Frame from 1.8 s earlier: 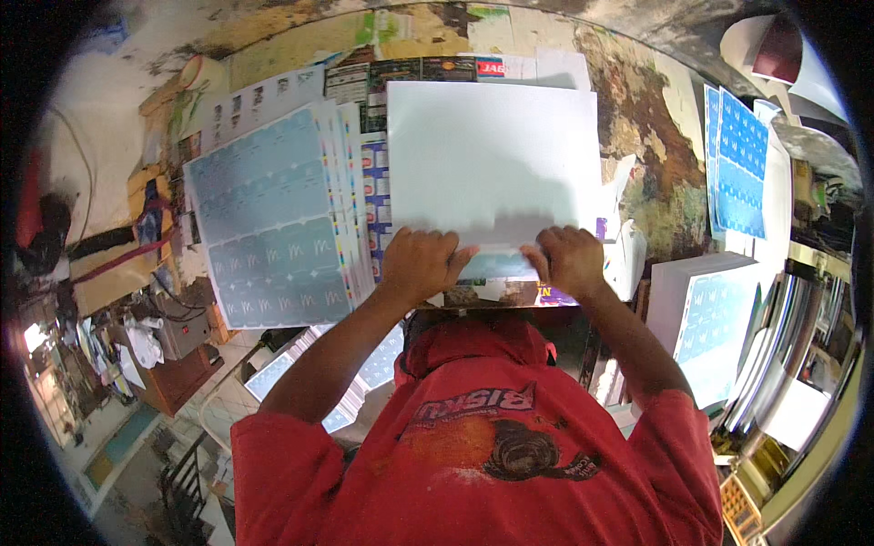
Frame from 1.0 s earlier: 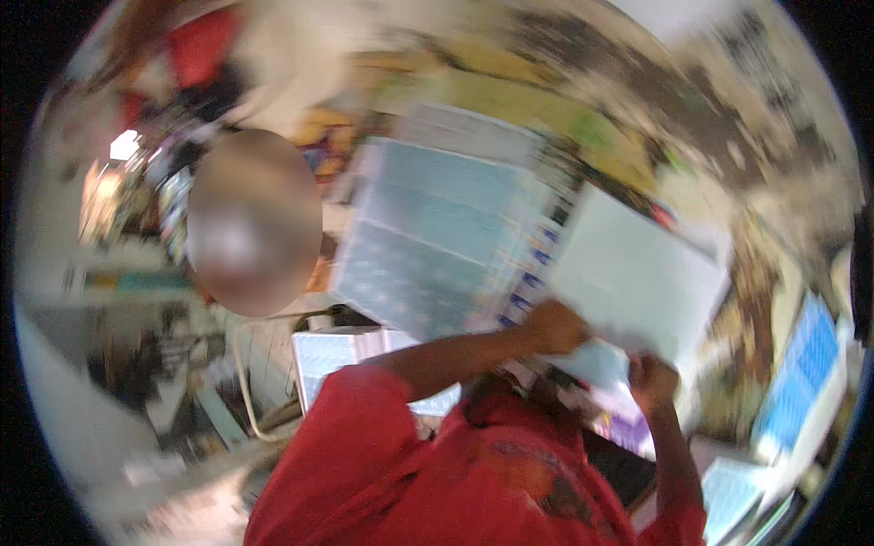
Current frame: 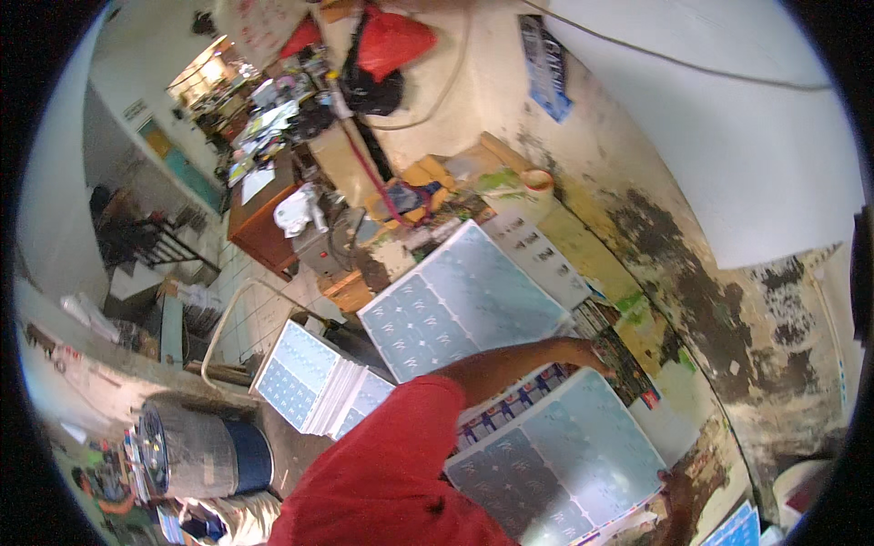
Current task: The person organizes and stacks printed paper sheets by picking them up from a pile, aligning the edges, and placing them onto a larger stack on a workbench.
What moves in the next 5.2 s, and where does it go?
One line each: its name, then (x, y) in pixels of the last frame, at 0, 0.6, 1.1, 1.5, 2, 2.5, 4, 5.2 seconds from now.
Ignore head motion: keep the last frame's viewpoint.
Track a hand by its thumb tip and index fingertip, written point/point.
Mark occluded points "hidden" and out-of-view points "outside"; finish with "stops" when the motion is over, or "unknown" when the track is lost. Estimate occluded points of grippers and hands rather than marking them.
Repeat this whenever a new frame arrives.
thin batch of teal printed sheets: (563, 464) (609, 456) (592, 449) (567, 445) (448, 318) (455, 331) (463, 322) hidden
loose pile of teal printed sheets: (462, 307) (462, 307) (462, 307) (462, 307) (458, 323) (455, 338) (470, 297) hidden
left hand: (611, 382)/(591, 377) (583, 404)/(597, 385) (576, 400)/(588, 377) (493, 442)/(485, 423) (395, 290)/(384, 267) (402, 351)/(418, 356) (388, 345)/(381, 310) outside
right hand: (663, 474)/(662, 472) (638, 469)/(648, 458) (639, 469)/(654, 455) (665, 453)/(665, 454) (581, 331)/(589, 326) (496, 259)/(514, 256) (597, 346)/(615, 314) unknown

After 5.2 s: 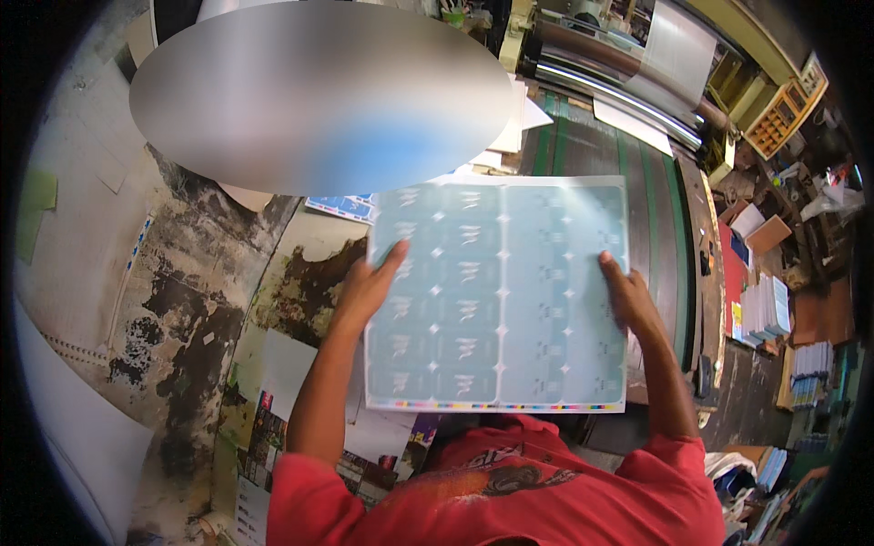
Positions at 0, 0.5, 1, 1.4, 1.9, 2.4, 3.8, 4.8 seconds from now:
thin batch of teal printed sheets: (498, 293) (532, 263) (529, 266) (522, 261) (473, 287) stops
thick stack of teal printed sheets: (485, 523) (485, 523) (485, 523) (485, 523) (485, 523) (485, 523) (504, 512) (312, 460)
left hand: (401, 245)/(392, 259) (432, 309)/(402, 273) (446, 347)/(425, 315) (449, 337)/(423, 310) (479, 463)/(472, 462) (533, 477)/(534, 469) (550, 491)/(565, 479) (356, 508)/(327, 511)
right hand: (606, 255)/(605, 279) (619, 246)/(620, 280) (638, 198)/(613, 207) (607, 177)/(597, 186) (455, 394)/(448, 392) (484, 444)/(483, 433) (472, 503)/(467, 486) (394, 378)/(366, 345)

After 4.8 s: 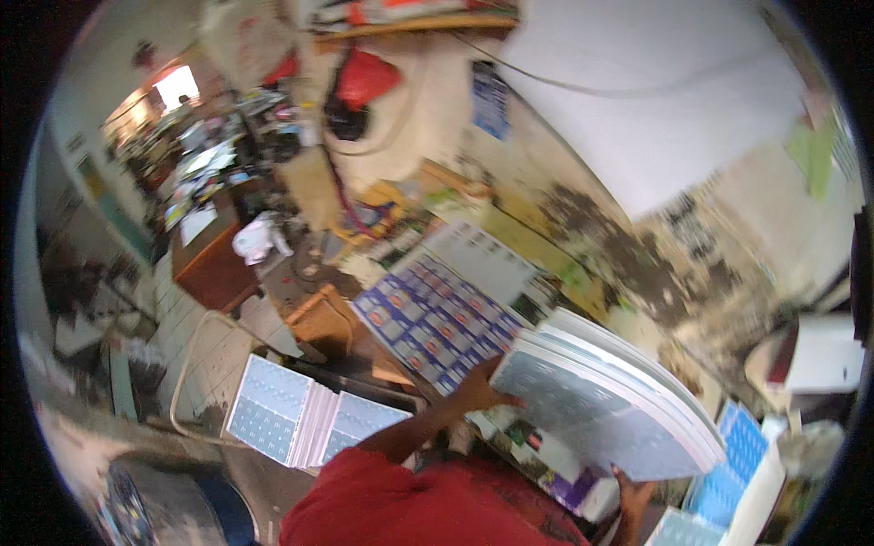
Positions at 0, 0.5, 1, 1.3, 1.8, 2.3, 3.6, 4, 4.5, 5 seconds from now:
thick stack of teal printed sheets: (608, 403) (637, 379) (641, 405) (620, 418) (564, 468) (617, 405) (576, 437) (569, 389) (540, 402) (549, 408)
left hand: (521, 405)/(514, 366) (508, 274)/(548, 278) (538, 302)/(550, 373) (541, 300)/(544, 364) (469, 313)/(515, 339) (478, 318)/(526, 321) (479, 371)/(472, 364) (496, 393)/(487, 394) (488, 435)/(479, 435) (482, 429)/(483, 427)
right hand: (614, 473)/(642, 454) (747, 437)/(725, 410) (730, 444)/(686, 463) (722, 425)/(692, 427) (721, 492)/(699, 490) (703, 500)/(687, 477) (602, 484)/(637, 472) (606, 345)/(622, 355) (588, 419)/(595, 386) (573, 496)/(589, 488)

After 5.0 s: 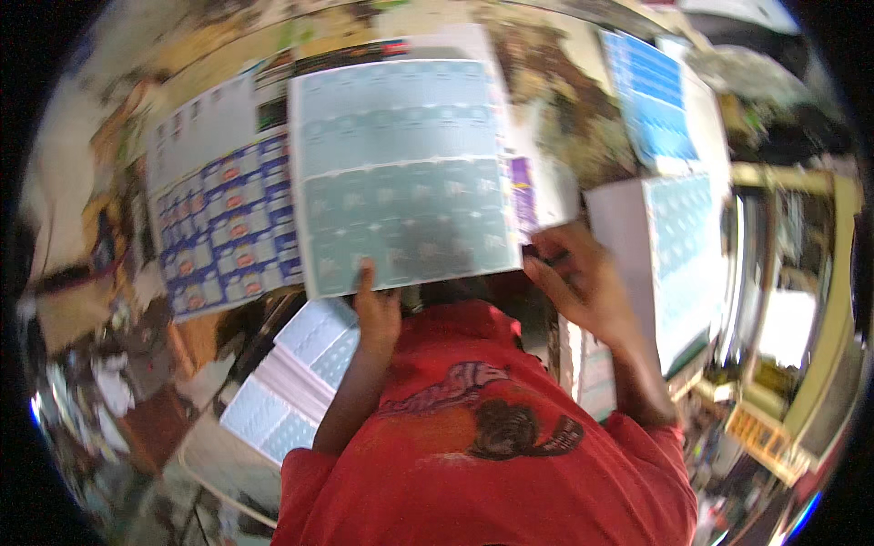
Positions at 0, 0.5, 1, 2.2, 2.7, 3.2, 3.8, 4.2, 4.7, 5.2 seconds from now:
thick stack of teal printed sheets: (403, 175) (403, 154) (407, 143) (398, 141) stops
thin batch of teal printed sheets: hidden hidden hidden (389, 185) (379, 168) (376, 167) (371, 207) (372, 178) (390, 183) (383, 173)
left hand: (367, 264)/(369, 253) (325, 289)/(320, 282) (319, 282)/(311, 269) (395, 284)/(391, 269) (393, 273)/(378, 262) (394, 273)/(376, 266) (273, 303)/(260, 291) (216, 105)/(225, 109) (309, 138)/(300, 135) (312, 159)/(301, 128)
right hand: (535, 271)/(543, 243) (514, 257)/(521, 250) (523, 244)/(522, 240) (422, 283)/(436, 249) (422, 266)/(426, 248) (423, 266)/(427, 249) (543, 236)/(550, 213) (503, 31)/(490, 37) (446, 95)/(444, 96) (455, 119)/(442, 89)

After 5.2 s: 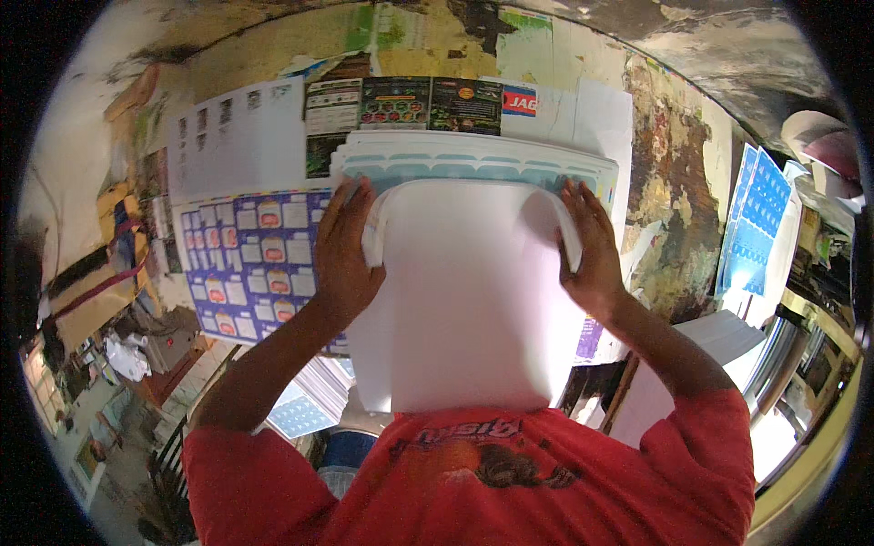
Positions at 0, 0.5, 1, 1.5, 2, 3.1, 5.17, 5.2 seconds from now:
thin batch of teal printed sheets: (467, 293) (461, 308) (463, 371) (459, 289) (462, 257) (456, 311) (250, 288) (250, 288)
left hand: (380, 231)/(369, 189) (437, 406)/(435, 383) (427, 412)/(422, 403) (436, 343)/(406, 341) (436, 338)/(408, 338) (355, 174)/(342, 193) (213, 262)/(186, 259) (236, 280)/(203, 271)
right hand: (567, 232)/(568, 191) (487, 407)/(499, 380) (497, 407)/(503, 402) (485, 345)/(511, 341) (485, 339)/(507, 339) (566, 192)/(575, 192) outside outside

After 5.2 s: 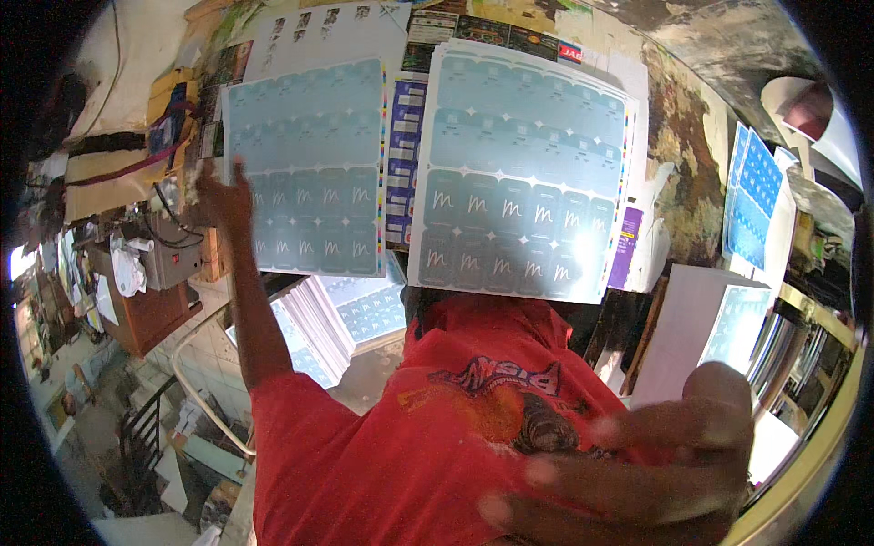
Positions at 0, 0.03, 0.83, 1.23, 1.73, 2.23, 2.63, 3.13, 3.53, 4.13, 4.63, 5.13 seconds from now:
thick stack of teal printed sheets: (522, 177) (522, 177) (522, 177) (560, 224) (534, 211) (522, 187) (521, 175) stops
thin batch of teal printed sheets: hidden hidden hidden hidden hidden hidden (541, 204) (530, 175) (515, 165) (517, 177) (580, 213) (521, 191)
left hand: (251, 172)/(221, 168) (275, 186)/(241, 174) (428, 280)/(397, 236) (403, 258)/(395, 248) (391, 250)/(385, 237) (457, 286)/(439, 269) (498, 290)/(505, 274) (499, 282)/(487, 257) (503, 272)/(481, 260) (480, 307)/(465, 270) (393, 250)/(370, 216) (423, 69)/(428, 79)
right hand: (538, 493)/(488, 508) (565, 486)/(516, 499) (632, 133)/(632, 96) (590, 273)/(601, 268) (592, 282)/(590, 272) (590, 293)/(588, 283) (543, 304)/(583, 285) (521, 282)/(539, 264) (523, 279)/(534, 270) (530, 307)/(559, 278) (691, 289)/(706, 270) (626, 118)/(609, 115)

